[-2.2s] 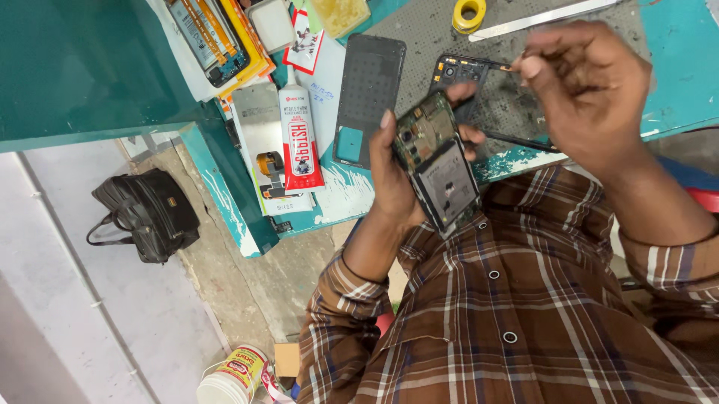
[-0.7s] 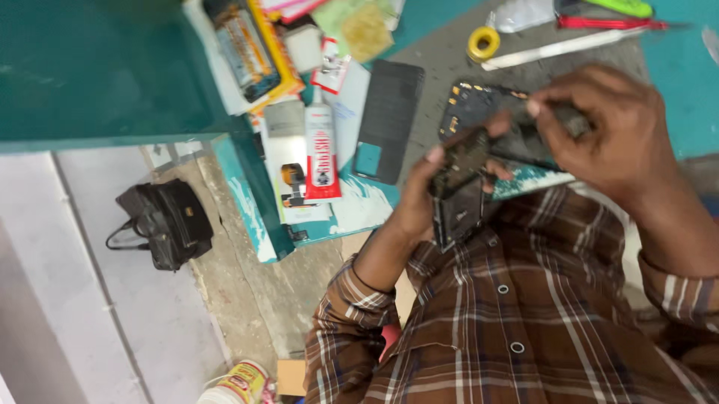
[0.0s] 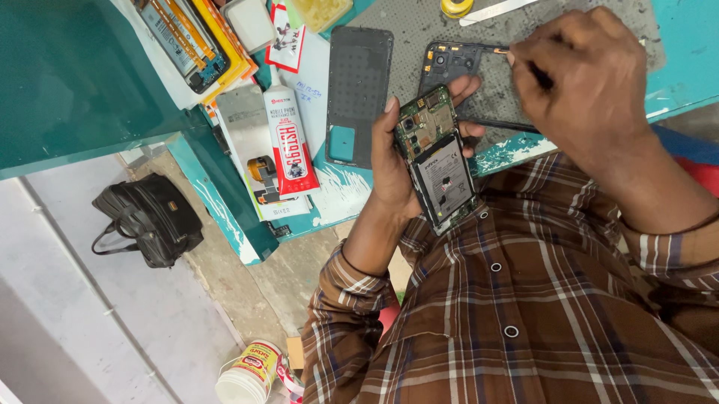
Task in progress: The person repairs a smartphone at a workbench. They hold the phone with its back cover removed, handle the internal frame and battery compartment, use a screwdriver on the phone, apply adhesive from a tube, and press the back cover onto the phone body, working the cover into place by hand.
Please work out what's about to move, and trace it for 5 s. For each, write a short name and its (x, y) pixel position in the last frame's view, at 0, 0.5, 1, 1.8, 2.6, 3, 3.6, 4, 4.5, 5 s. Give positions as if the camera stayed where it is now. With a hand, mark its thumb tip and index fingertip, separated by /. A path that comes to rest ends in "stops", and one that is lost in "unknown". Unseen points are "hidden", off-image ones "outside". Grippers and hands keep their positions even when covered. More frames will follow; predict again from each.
opened smartphone with exposed battery: (436, 160) (435, 160) (434, 158) (427, 157) (408, 179) (409, 182) (427, 205) (426, 204) (424, 178) (425, 191)
black phone inner frame: (492, 86) (492, 86) (492, 86) (491, 89) (473, 103) (474, 103) (470, 102) (468, 102) (469, 94) (479, 114)
left hand: (389, 99)/(463, 81) (390, 99)/(462, 84) (389, 96)/(462, 79) (374, 91)/(454, 76) (345, 122)/(423, 100) (346, 127)/(424, 104) (376, 149)/(443, 126) (375, 160)/(432, 132) (379, 125)/(436, 98) (379, 151)/(426, 112)
right hand: (532, 61)/(526, 58) (530, 59)/(528, 52) (516, 53)/(525, 51) (519, 70)/(535, 48) (506, 100)/(510, 82) (511, 59)/(519, 53) (512, 90)/(525, 88) (501, 80)/(517, 81) (502, 81)/(516, 81) (520, 80)/(529, 82)

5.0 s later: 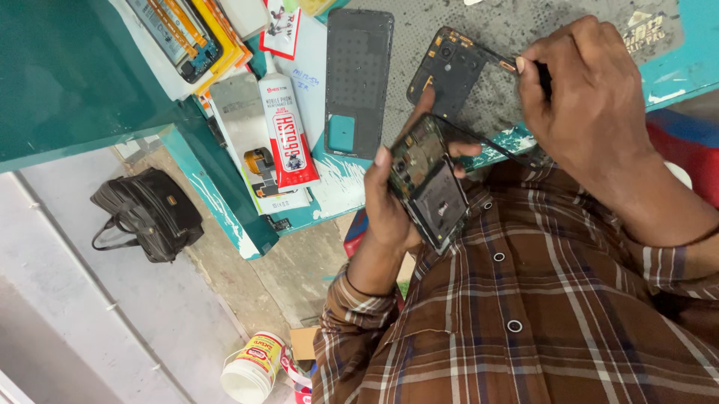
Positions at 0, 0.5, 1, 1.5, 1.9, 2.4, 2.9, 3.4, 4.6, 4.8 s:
opened smartphone with exposed battery: (428, 183) (431, 190) (432, 191) (432, 190) (429, 191) (432, 192) (407, 188) (376, 167) (403, 105) (410, 95)
black phone inner frame: (485, 101) (484, 105) (488, 103) (487, 102) (484, 104) (486, 105) (495, 101) (488, 92) (467, 60) (453, 69)
left hand: (379, 141)/(430, 99) (384, 148)/(431, 104) (388, 149)/(433, 107) (388, 152)/(431, 108) (383, 151)/(429, 108) (389, 153)/(433, 110) (346, 139)/(420, 99) (307, 103)/(405, 75) (412, 29)/(403, 18) (423, 20)/(418, 12)
right hand: (530, 64)/(540, 66) (518, 75)/(530, 75) (522, 75)/(533, 69) (513, 72)/(525, 66) (514, 79)/(521, 70) (511, 81)/(527, 73) (545, 47)/(516, 55) (555, 66)/(459, 84) (501, 107)/(488, 16) (480, 109)/(471, 24)

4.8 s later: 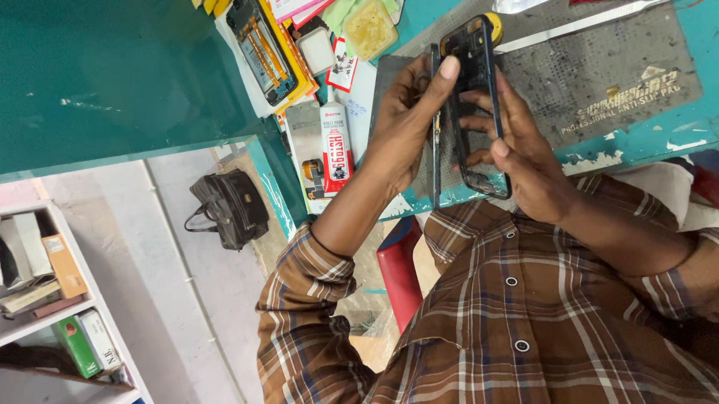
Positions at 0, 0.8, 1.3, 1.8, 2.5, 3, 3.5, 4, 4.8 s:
opened smartphone with exposed battery: (436, 128) (439, 117) (441, 113) (440, 109) (451, 102) (444, 103) (450, 132) (453, 130) (462, 142)
black phone inner frame: (476, 108) (458, 108) (455, 106) (457, 102) (454, 102) (446, 103) (453, 132) (455, 130) (463, 142)
left hand: (445, 68)/(452, 58) (475, 55)/(463, 69) (461, 47)/(454, 67) (446, 45)/(448, 63) (451, 47)/(444, 53) (444, 55)/(409, 33) (391, 63)/(412, 84) (400, 75)/(425, 108) (411, 98)/(429, 125)
right hand: (495, 145)/(497, 71) (464, 151)/(474, 80) (455, 147)/(468, 77) (457, 144)/(469, 75) (442, 158)/(457, 77) (455, 161)/(454, 88) (473, 164)/(462, 126) (477, 155)/(473, 135) (484, 160)/(482, 139)

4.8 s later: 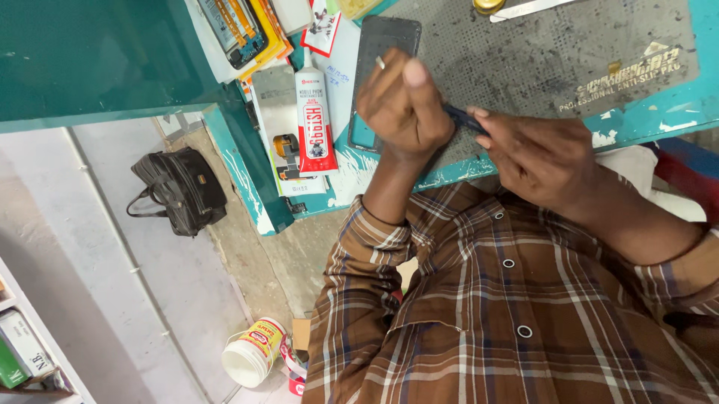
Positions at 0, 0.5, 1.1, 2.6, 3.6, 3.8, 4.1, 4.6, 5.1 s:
opened smartphone with exposed battery: (463, 118) (471, 121) (478, 131) (466, 102) (479, 99) (467, 103) (467, 106) (467, 108) (498, 144)
black phone inner frame: (464, 118) (471, 121) (480, 131) (466, 102) (479, 100) (467, 103) (467, 106) (467, 108) (499, 150)
left hand: (418, 62)/(430, 96) (469, 82)/(443, 96) (422, 74)/(415, 102) (392, 115)/(393, 79) (461, 112)/(466, 90) (456, 120)/(453, 89) (446, 122)/(445, 98) (438, 127)/(430, 94) (469, 169)/(473, 142)
right hand: (479, 139)/(481, 115) (482, 140)/(483, 125) (510, 159)/(518, 122) (506, 125)/(505, 103) (507, 108)/(496, 91) (507, 104)/(497, 89) (510, 109)/(502, 98) (516, 109)/(513, 88) (525, 152)/(521, 124)

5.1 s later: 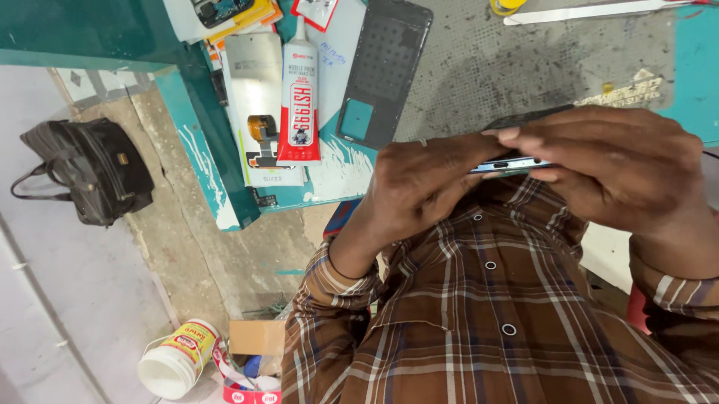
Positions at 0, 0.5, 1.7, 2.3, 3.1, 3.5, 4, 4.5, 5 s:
opened smartphone with exposed battery: (511, 151) (515, 161) (476, 125) (510, 152) (496, 114) (497, 102) (511, 96) (502, 104) (492, 95)
black phone inner frame: (511, 157) (515, 166) (476, 126) (510, 152) (496, 114) (497, 102) (511, 96) (502, 104) (492, 95)
left hand: (476, 174)/(488, 147) (474, 173)/(489, 149) (443, 142)/(447, 115) (473, 176)/(482, 152) (463, 159)/(475, 138) (471, 164)/(481, 145) (464, 168)/(422, 109) (521, 226)/(509, 169) (488, 129)/(460, 72)
right hand: (533, 161)/(540, 134) (531, 172)/(535, 142) (519, 132)/(514, 115) (522, 166)/(534, 136) (574, 121)/(570, 111) (584, 111)/(569, 95) (539, 159)/(560, 115) (507, 158)/(515, 101) (574, 81)/(570, 42)

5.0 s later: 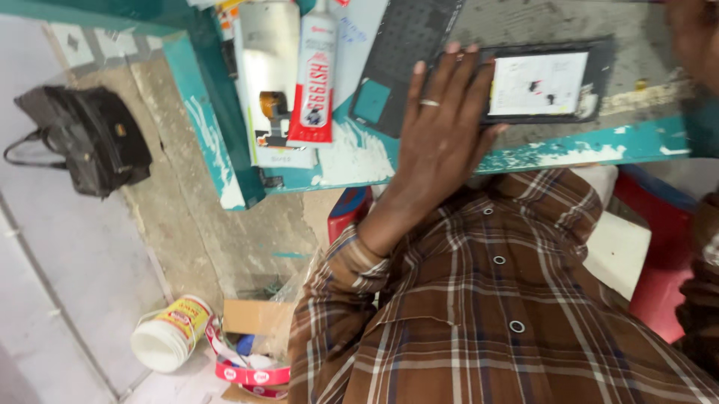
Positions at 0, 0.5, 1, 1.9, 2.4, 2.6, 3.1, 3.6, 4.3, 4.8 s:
red precision screwdriver: hidden hidden (705, 42) (597, 20) (567, 23) (565, 25) (563, 26) (570, 29) (511, 66) (497, 49)
left hand: (509, 121)/(486, 59) (393, 55)/(392, 44) (409, 42)/(399, 37) (458, 76)/(450, 67) (491, 74)/(475, 51) (488, 73)/(473, 52) (488, 75)/(474, 50) (488, 75)/(474, 35) (480, 85)/(464, 32) (385, 77)/(375, 48)

